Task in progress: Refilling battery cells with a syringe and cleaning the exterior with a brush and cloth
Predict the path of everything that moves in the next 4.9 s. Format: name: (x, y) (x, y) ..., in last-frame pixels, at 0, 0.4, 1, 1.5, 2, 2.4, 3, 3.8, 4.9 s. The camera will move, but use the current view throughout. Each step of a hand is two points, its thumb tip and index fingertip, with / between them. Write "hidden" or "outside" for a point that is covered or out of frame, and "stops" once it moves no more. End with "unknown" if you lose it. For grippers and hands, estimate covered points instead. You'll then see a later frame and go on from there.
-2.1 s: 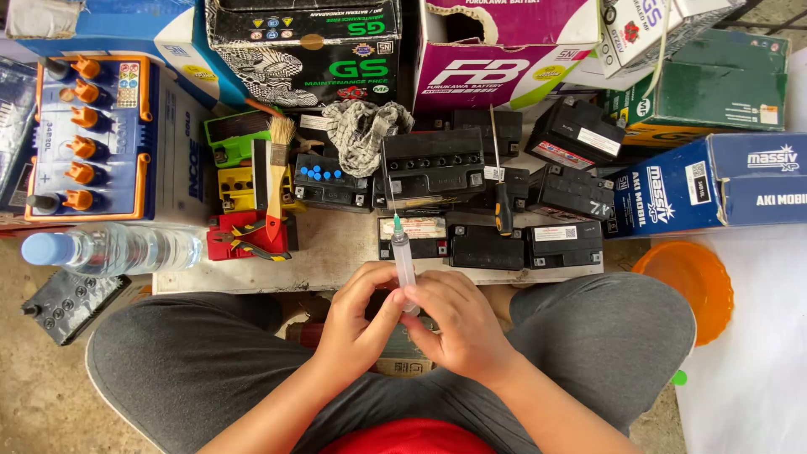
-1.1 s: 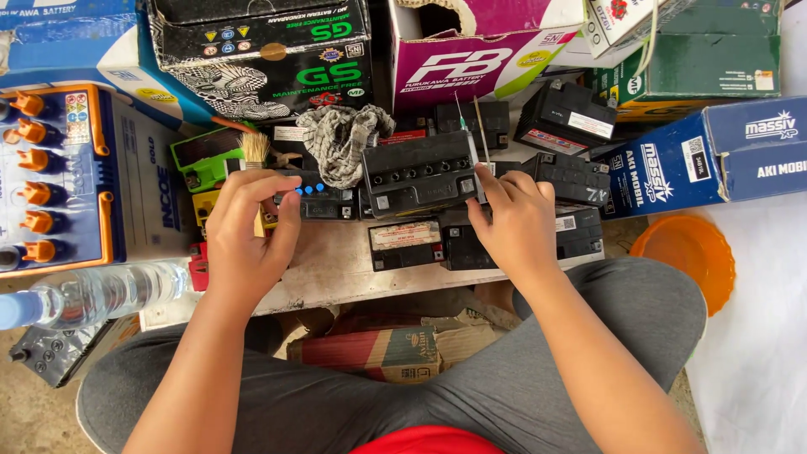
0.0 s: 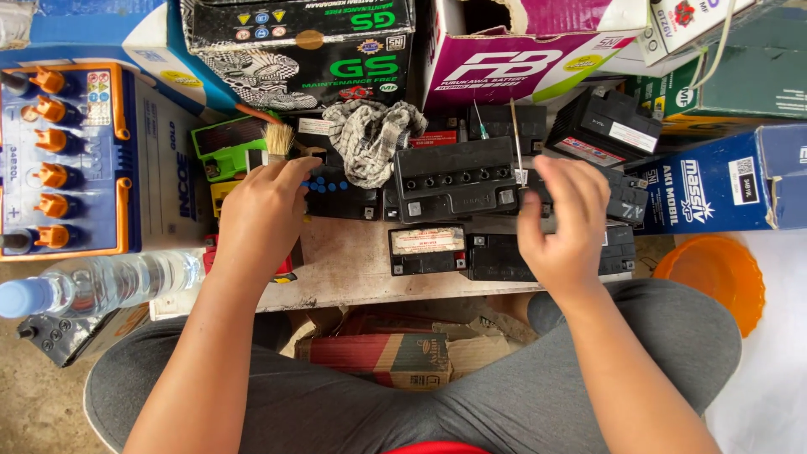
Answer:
small blue cell cap: hidden (307, 168) (411, 185) (421, 182) hidden hidden hidden (412, 184) (412, 184)
small blue cell cap: (313, 185) (313, 185) (313, 185) (313, 185) (313, 185) (313, 185) (313, 185) (313, 185) (326, 163)
left hand: (300, 188)/(313, 163) (307, 175)/(303, 140) (406, 192)/(411, 147) (408, 189)/(417, 163) (407, 188)/(428, 174) (412, 191)/(422, 177) (408, 190)/(417, 181) (335, 161)/(355, 139) (318, 175)/(331, 139)
right hand: (531, 193)/(537, 161) (443, 233)/(503, 118) (449, 222)/(495, 137) (448, 222)/(496, 137) (449, 222)/(494, 138) (449, 224)/(495, 138) (450, 225)/(494, 138) (452, 223)/(495, 141) (446, 218)/(498, 136)

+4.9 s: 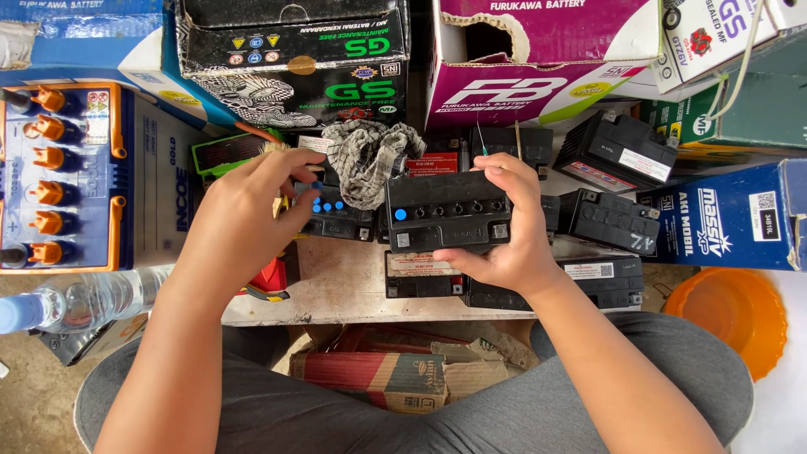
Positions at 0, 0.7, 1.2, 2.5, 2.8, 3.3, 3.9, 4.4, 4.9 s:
small blue cell cap: (315, 187) hidden hidden hidden hidden hidden hidden hidden (416, 208)
left hand: (307, 199)/(319, 164) (408, 219)/(419, 211) (415, 223)/(423, 207) (389, 221)/(422, 212) (393, 217)/(420, 207) (388, 221)/(418, 209) (388, 231)/(425, 202) (373, 252)/(424, 205) (300, 191)/(324, 165)
right hand: (435, 249)/(491, 167) (437, 256)/(489, 172) (437, 257)/(487, 172) (438, 258)/(488, 163) (434, 256)/(484, 158) (436, 253)/(477, 164) (439, 254)/(476, 165) (439, 261)/(471, 167) (441, 258)/(465, 173)

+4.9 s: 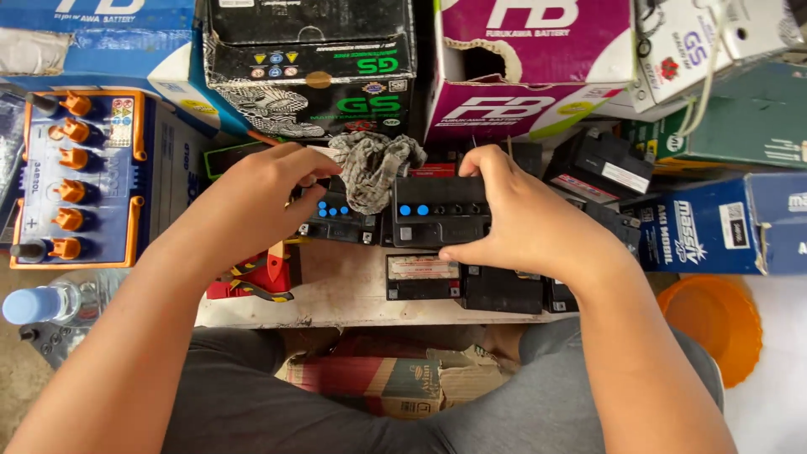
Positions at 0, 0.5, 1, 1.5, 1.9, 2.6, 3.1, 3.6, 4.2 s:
small blue cell cap: (322, 204) (322, 204) (355, 202) (406, 200) (437, 212) hidden hidden (440, 212) (440, 212)
left hand: (315, 195)/(336, 171) (306, 205)/(333, 191) (318, 204)/(329, 192) (404, 205)/(409, 188) (433, 219)/(442, 201) (433, 224)/(436, 208) (430, 224)/(448, 213) (326, 205)/(346, 194) (330, 214)/(352, 208)

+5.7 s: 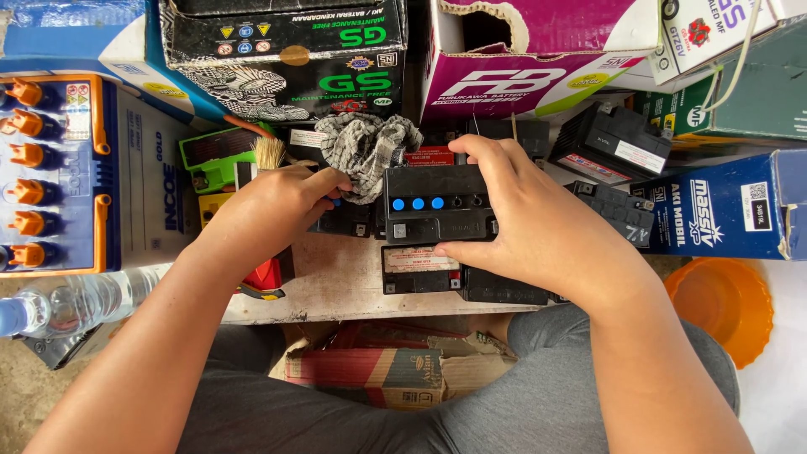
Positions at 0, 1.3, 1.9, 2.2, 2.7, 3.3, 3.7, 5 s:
small blue cell cap: (337, 201) (445, 195) (459, 201) stops
small blue cell cap: hidden hidden (423, 195) (423, 194) (422, 194) (422, 194) (423, 199) (478, 198)
left hand: (321, 201)/(342, 186) (430, 199)/(445, 175) (424, 208)/(424, 168) (424, 209)/(422, 167) (424, 209)/(422, 168) (425, 208)/(423, 166) (421, 207)/(428, 171) (430, 215)/(434, 165)
right hand: (442, 252)/(454, 149) (447, 204)/(442, 166) (469, 206)/(457, 193) (471, 205)/(458, 186) (469, 199)/(460, 193) (487, 199)/(457, 201) (435, 198)/(441, 171) (486, 202)/(477, 182)

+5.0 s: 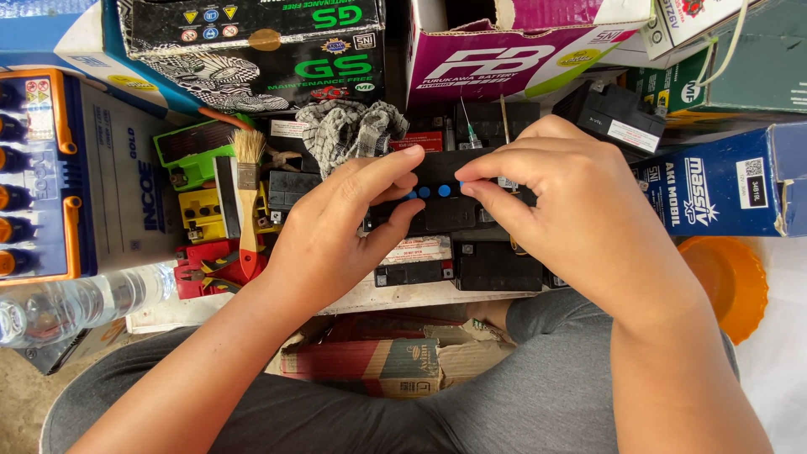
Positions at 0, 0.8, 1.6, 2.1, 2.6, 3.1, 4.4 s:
small blue cell cap: (411, 194) (412, 194) (410, 194) (410, 194) (411, 195) (410, 194) (477, 181)
left hand: (414, 206)/(414, 154) (412, 204)/(416, 162) (411, 204)/(414, 162) (412, 206)/(414, 162) (412, 206)/(414, 162) (411, 203)/(413, 162) (424, 218)/(419, 174)
right hand: (470, 191)/(461, 170) (470, 193)/(461, 179) (502, 191)/(488, 185) (489, 201)/(459, 185) (485, 204)/(451, 195) (492, 197)/(456, 190) (485, 188)/(470, 172)

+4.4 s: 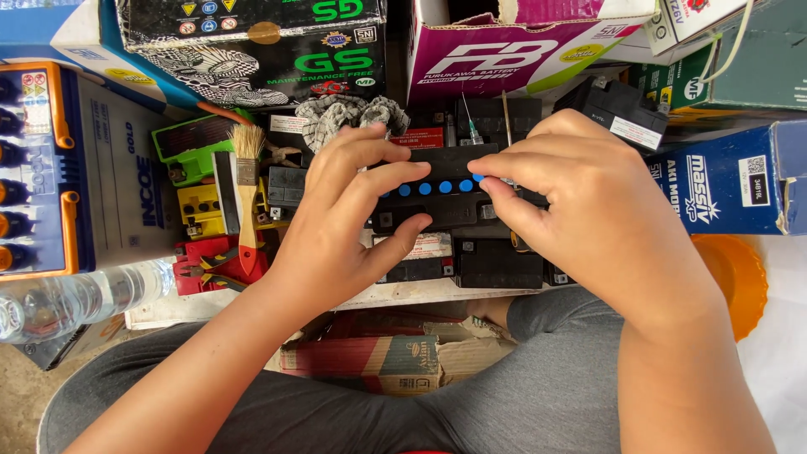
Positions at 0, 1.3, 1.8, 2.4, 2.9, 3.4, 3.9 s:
left hand: (425, 214)/(422, 169) (417, 217)/(405, 153) (416, 216)/(406, 154) (417, 217)/(405, 153) (417, 217)/(405, 153) (407, 214)/(404, 149) (381, 188)/(382, 125)
right hand: (488, 184)/(473, 167) (499, 191)/(489, 173) (491, 182)/(492, 172) (490, 180)/(496, 177) (502, 196)/(486, 185) (522, 198)/(485, 173) (479, 187)/(464, 143)

